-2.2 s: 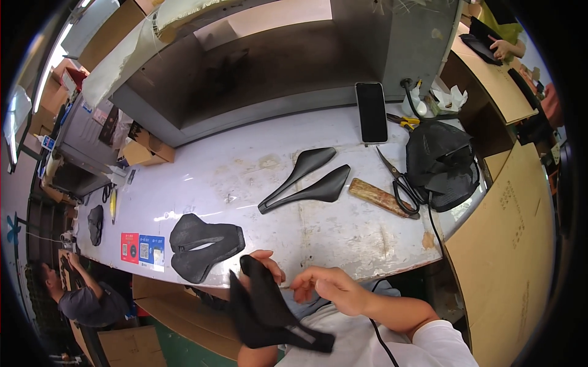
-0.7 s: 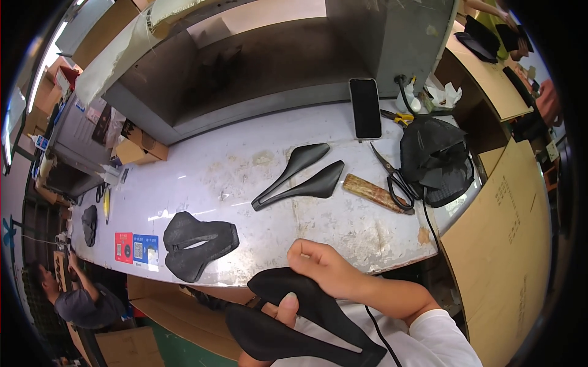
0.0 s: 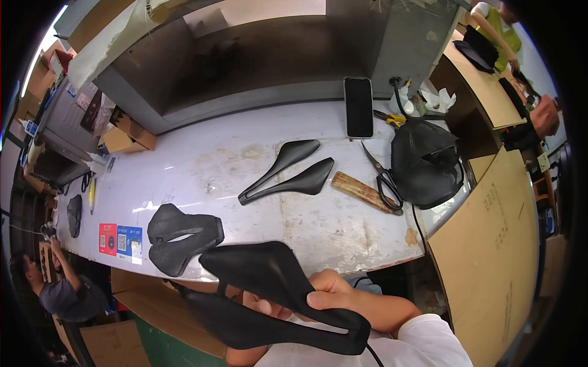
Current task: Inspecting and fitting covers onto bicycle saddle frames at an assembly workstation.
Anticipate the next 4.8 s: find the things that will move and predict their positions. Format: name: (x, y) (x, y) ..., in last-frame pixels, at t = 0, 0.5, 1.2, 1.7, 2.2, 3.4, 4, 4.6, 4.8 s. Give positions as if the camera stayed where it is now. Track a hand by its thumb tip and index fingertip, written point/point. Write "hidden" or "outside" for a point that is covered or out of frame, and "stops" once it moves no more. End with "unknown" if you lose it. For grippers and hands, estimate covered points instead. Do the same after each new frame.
black covered split saddle: (266, 298) (213, 261) (218, 259) (282, 303) (307, 296) (319, 289) (275, 40) stops
black covered split saddle: (216, 53) (216, 53) (216, 53) (216, 53) (216, 53) (216, 53) (216, 53) (214, 68) (210, 95)
left hand: (251, 293)/(281, 272) (261, 283)/(247, 256) (244, 283)/(247, 256) (263, 264)/(281, 271) (277, 254)/(284, 271) (297, 236)/(304, 241) (244, 91)/(242, 87) (220, 90)/(208, 84) (211, 123)/(204, 115)
right hand: (306, 299)/(302, 314) (314, 278)/(305, 259) (306, 288)/(311, 253) (314, 233)/(316, 214) (298, 259)/(306, 238) (332, 238)/(326, 248) (366, 252)/(369, 252) (362, 255)/(365, 251) (360, 257)/(363, 253)

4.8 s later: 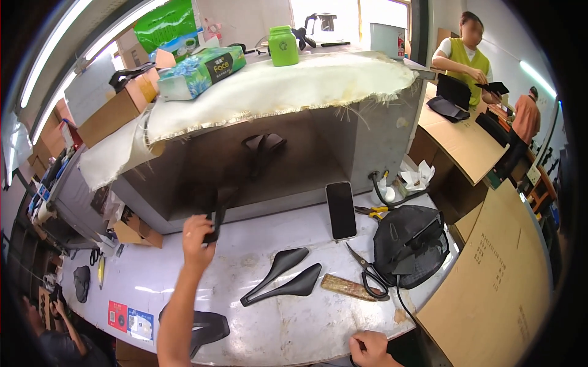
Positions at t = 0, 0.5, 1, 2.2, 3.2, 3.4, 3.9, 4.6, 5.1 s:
black covered split saddle: (211, 216) outside outside outside outside outside outside outside outside
left hand: (215, 235)/(208, 229) (281, 360)/(277, 350) outside (281, 362)/(286, 355) (254, 354)/(256, 349) (252, 358)/(254, 352) outside outside outside
right hand: (353, 340)/(355, 337) (307, 351)/(312, 342) (286, 364)/outside outside outside outside outside (305, 360)/(300, 357) (300, 359)/(294, 353)

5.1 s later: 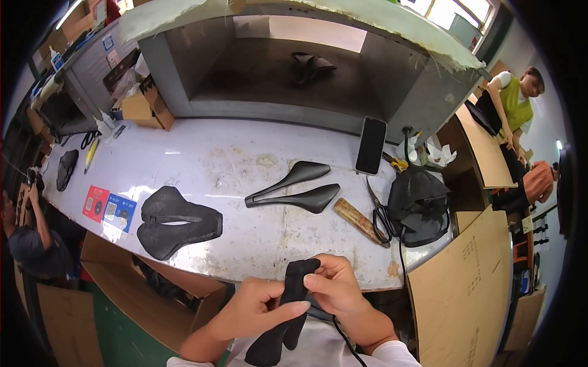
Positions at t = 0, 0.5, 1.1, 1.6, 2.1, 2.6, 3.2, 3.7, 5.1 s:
black covered split saddle: (288, 310) (271, 271) (278, 262) (272, 262) (229, 281) (227, 289) (244, 309) (241, 317) (255, 287)
left hand: (302, 305)/(293, 306) (302, 278)/(287, 269) (301, 296)/(304, 285) (283, 289)/(288, 312) (272, 301)/(256, 279) (231, 287)/(247, 285) (247, 326)/(260, 312) (266, 315)/(268, 305) (266, 265)/(285, 272)
right hand: (309, 276)/(302, 268) (292, 286)/(282, 258) (306, 271)/(291, 253) (293, 264)/(281, 253) (295, 274)/(310, 233) (285, 301)/(283, 291) (292, 292)/(293, 306) (282, 277)/(287, 299) (298, 264)/(289, 278)

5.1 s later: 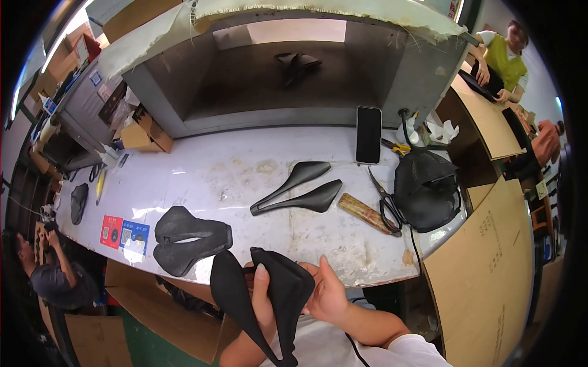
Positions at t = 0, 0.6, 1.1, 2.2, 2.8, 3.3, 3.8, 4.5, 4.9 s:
black covered split saddle: (266, 294) (307, 287) (323, 281) (324, 282) (306, 313) (308, 296) (306, 294) (317, 289) (306, 278)
left hand: (274, 271)/(293, 276) (268, 282)/(266, 279) (312, 282)/(303, 278) (301, 292)/(294, 300) (292, 289)/(293, 295) (289, 288)/(290, 300) (286, 276)/(286, 293) (251, 279)/(272, 285) (281, 297)/(299, 314)
right hand: (307, 266)/(299, 281) (334, 273)/(335, 274) (311, 302)/(318, 267) (308, 314)/(308, 278) (311, 307)/(302, 269) (314, 300)/(322, 253) (309, 293)/(312, 245) (350, 250)/(317, 237) (370, 229)/(315, 233)

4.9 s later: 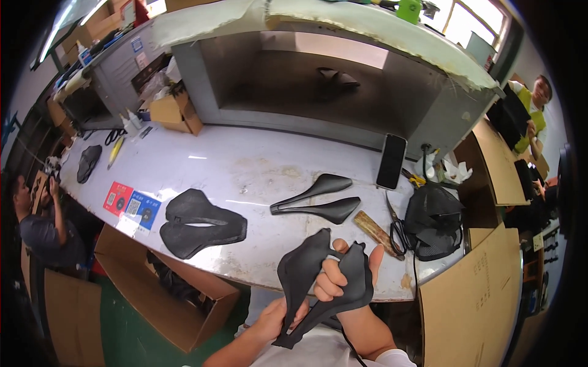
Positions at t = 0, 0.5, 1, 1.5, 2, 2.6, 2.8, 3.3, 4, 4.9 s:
black covered split saddle: (317, 280) (155, 301) hidden hidden hidden hidden hidden hidden hidden hidden
glossy black saddle frame: (319, 199) (319, 199) (295, 207) (296, 277) (305, 265) (311, 259) (311, 259) (311, 259) (311, 259) (322, 263)
black fabric saddle cover: (199, 225) (199, 225) (199, 225) (199, 225) (199, 221) (197, 222) (183, 223) (124, 309) (306, 318) (309, 270)
left hand: (288, 295)/(300, 316) (169, 320)/(178, 317) (189, 300)/(194, 295) (205, 256)/(208, 254) (232, 238)/(230, 236) (224, 229)/(223, 230) (159, 212)/(163, 212) (109, 292)/(110, 294) (258, 312)/(271, 276) (292, 281)/(288, 247)
right hand: (383, 245)/(338, 239) (309, 251)/(312, 233) (303, 226)/(300, 220) (332, 266)/(326, 255) (349, 261)/(353, 250) (244, 255)/(239, 248) (241, 251)/(238, 245) (242, 261)/(238, 251) (349, 339)/(356, 325) (358, 280)/(364, 289)

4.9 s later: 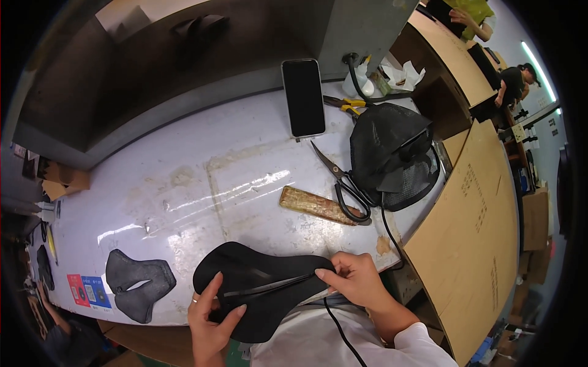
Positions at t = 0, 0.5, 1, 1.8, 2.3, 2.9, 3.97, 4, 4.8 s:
glossy black saddle frame: (262, 284) (260, 286) (251, 283) (277, 338) (259, 363) (320, 348) (323, 351) (324, 351) (306, 343)
black fabric saddle cover: (255, 289) (249, 288) (248, 284) outside (196, 360) (287, 365) (327, 354) (329, 354) (317, 338)
left hand: (243, 311)/(217, 277) (236, 313)/(211, 277) (223, 307)/(190, 283) outside outside (241, 356)/(245, 346) (274, 355)/(277, 349) (273, 355)/(276, 350) (270, 354)/(275, 327)
right hand: (320, 272)/(333, 278) (317, 274)/(331, 278) (314, 269)/(324, 266) (357, 291)/(270, 292) (288, 350)/(286, 328) (289, 317)/(275, 295) (292, 350)/(289, 347) (294, 351)/(290, 348) (288, 350)/(285, 337)

